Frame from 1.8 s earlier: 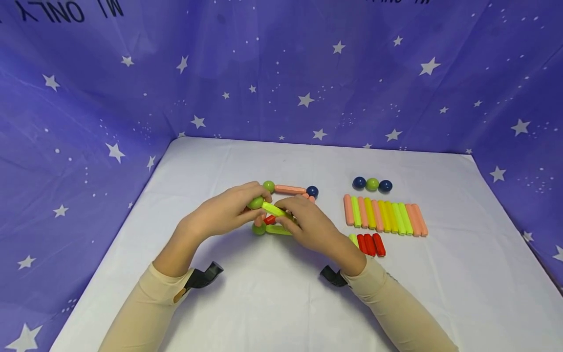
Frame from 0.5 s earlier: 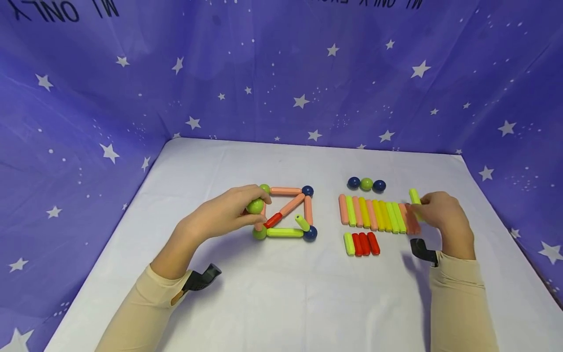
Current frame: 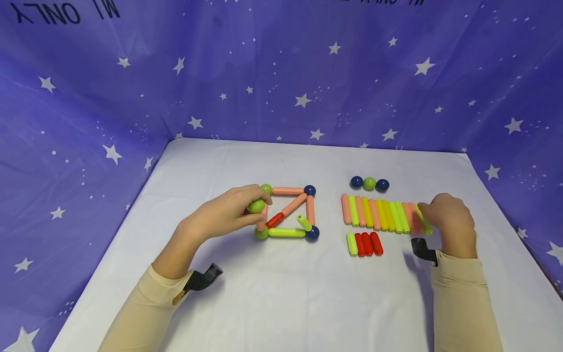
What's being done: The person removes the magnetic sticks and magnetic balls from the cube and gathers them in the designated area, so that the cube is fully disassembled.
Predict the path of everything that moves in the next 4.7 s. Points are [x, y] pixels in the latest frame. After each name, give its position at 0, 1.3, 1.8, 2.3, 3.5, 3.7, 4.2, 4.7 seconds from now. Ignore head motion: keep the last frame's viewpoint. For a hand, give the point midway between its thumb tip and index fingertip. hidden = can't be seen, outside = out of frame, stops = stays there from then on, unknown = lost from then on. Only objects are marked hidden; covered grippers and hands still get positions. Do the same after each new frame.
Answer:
short lime magnetic stick: [304, 223] [302, 224] [337, 201] [384, 235] [381, 246] stops

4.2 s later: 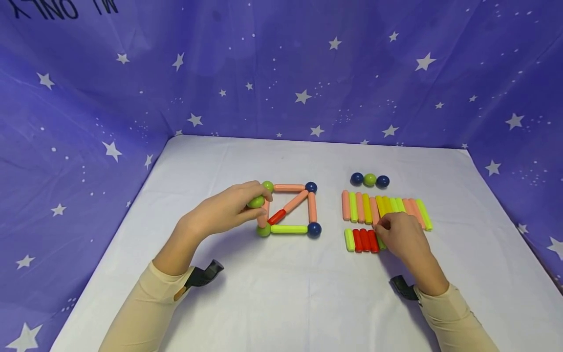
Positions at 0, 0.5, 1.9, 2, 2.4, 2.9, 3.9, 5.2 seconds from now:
green magnetic ball: [256, 202] [256, 202] [331, 174] [355, 170] [402, 178] [395, 182] stops
long pink magnetic stick: [261, 221] [261, 221] [268, 214] [266, 213] [266, 213] [264, 214] [268, 213] [430, 207]
left hand: [265, 209] [265, 210] [267, 223] [265, 224] stops
right hand: [377, 229] [376, 230] [326, 172] [349, 169] [397, 177] [395, 181] [261, 215] [435, 210]

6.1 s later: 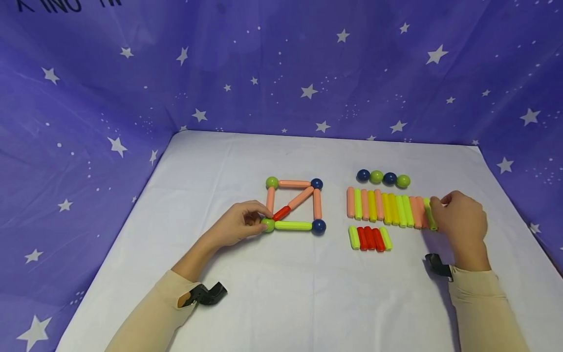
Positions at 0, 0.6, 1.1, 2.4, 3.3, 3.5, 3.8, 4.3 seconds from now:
dark blue magnetic ball: [318, 227] [318, 225] [316, 227] [416, 167] [418, 186] stops

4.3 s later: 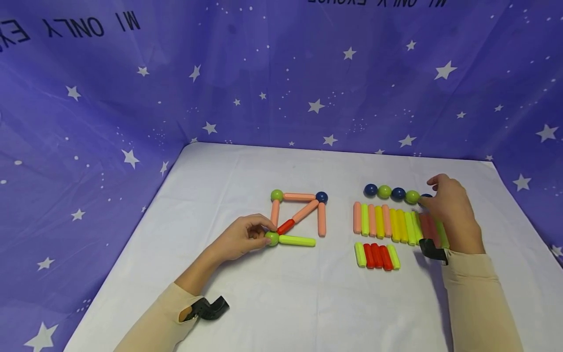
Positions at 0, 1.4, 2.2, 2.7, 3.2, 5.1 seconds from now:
long pink magnetic stick: [322, 220] [327, 226] hidden hidden [460, 241] [460, 241]
long lime magnetic stick: [297, 241] [297, 241] [297, 241] [297, 241] [297, 241] [426, 196]
right hand: [424, 192] [328, 233] unknown

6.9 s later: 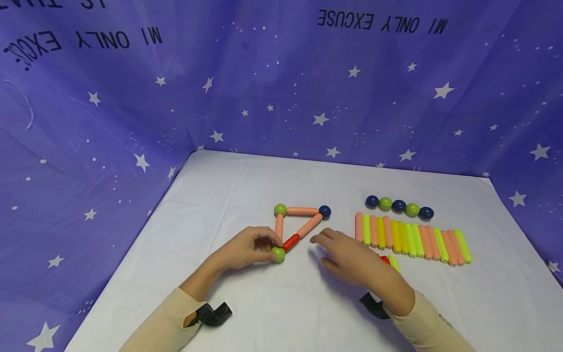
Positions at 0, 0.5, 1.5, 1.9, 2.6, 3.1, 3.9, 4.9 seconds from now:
short red magnetic stick: [291, 242] [288, 246] [300, 257] [314, 236] [409, 199] [429, 224] [405, 273] [403, 272]
right hand: [315, 250] [289, 254] [297, 262] [309, 246] [401, 206] [421, 230] [401, 274] [314, 236]

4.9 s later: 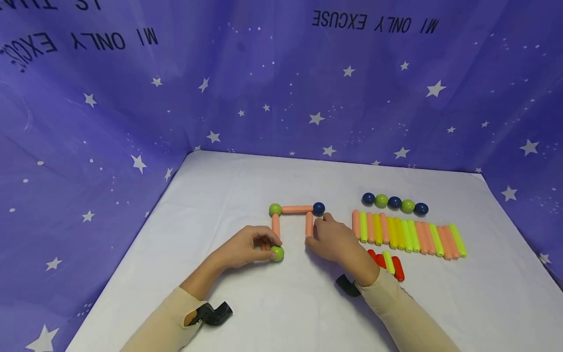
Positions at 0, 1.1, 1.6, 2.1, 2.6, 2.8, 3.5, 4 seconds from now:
long pink magnetic stick: [310, 228] [423, 211] [437, 222] [452, 232] [468, 244] stops
dark blue magnetic ball: [318, 208] [318, 208] [318, 208] [318, 208] [319, 212] [319, 214] [337, 220] [407, 198]
right hand: [312, 234] [421, 227] unknown

